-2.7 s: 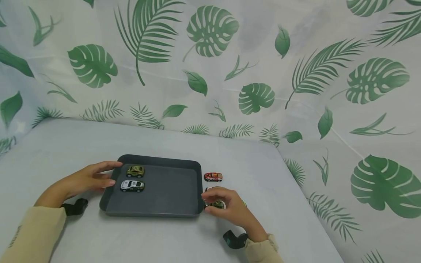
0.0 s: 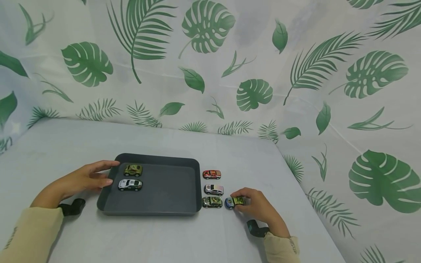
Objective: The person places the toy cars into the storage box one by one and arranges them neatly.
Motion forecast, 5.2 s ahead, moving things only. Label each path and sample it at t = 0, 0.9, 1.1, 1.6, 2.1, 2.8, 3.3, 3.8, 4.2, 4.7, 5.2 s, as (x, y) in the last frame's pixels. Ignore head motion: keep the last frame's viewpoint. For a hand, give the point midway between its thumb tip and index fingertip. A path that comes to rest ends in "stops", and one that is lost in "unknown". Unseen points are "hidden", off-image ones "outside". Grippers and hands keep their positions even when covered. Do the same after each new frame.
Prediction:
lime green and blue toy car: (236, 202) (233, 196) (232, 195) (226, 192) (219, 191) (208, 192) (200, 192) (194, 192) (187, 193) (178, 195) (169, 195)
right hand: (240, 203) (236, 196) (235, 194) (230, 191) (223, 189) (212, 191) (206, 192) (199, 191) (193, 192) (184, 194) (175, 194)

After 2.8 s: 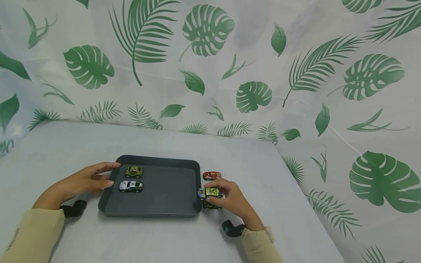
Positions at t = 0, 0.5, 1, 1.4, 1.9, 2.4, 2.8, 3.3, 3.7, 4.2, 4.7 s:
lime green and blue toy car: (209, 193) (201, 193) (195, 193) (189, 194) (181, 196) (172, 196) (166, 198) (159, 198) (154, 199) (147, 198) (141, 198)
right hand: (212, 192) (206, 193) (200, 193) (194, 193) (185, 195) (176, 196) (170, 197) (164, 198) (159, 198) (151, 197) (146, 197)

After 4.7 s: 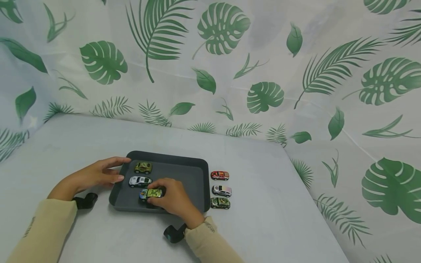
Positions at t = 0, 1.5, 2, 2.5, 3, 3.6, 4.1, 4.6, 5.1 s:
lime green and blue toy car: (151, 194) (136, 195) stops
right hand: (155, 194) (142, 195) (143, 193) (150, 196) (157, 193) (171, 185) (185, 178) (199, 175) (209, 174)

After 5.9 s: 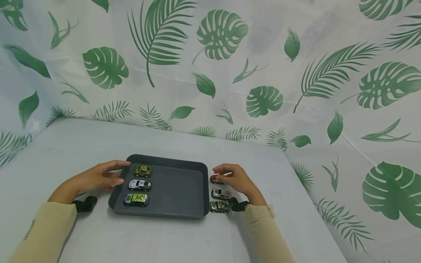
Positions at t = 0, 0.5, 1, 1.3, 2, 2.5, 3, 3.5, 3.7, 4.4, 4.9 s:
red and orange toy car: (218, 179) (218, 179) (219, 179) (219, 179) (222, 179) (221, 176) (217, 175) (212, 173) (209, 172) (200, 169) (192, 169)
right hand: (222, 174) (226, 175) (226, 179) (227, 179) (229, 179) (228, 177) (224, 175) (218, 173) (216, 173) (207, 170) (200, 170)

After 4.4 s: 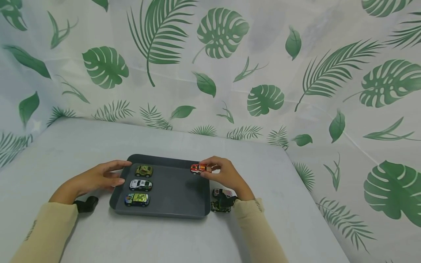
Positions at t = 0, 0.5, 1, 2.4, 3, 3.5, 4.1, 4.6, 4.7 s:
red and orange toy car: (201, 169) (193, 169) (187, 168) (175, 172) stops
right hand: (208, 169) (201, 169) (195, 168) (183, 171) (183, 171) (183, 174) (185, 174) (189, 175) (190, 176)

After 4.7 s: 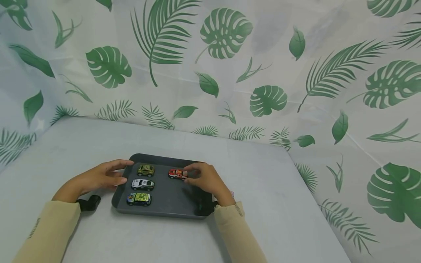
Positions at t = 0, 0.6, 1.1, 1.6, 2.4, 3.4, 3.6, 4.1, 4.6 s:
right hand: (192, 176) (196, 179) (202, 183) (212, 182) (229, 184) (232, 188) (232, 190) stops

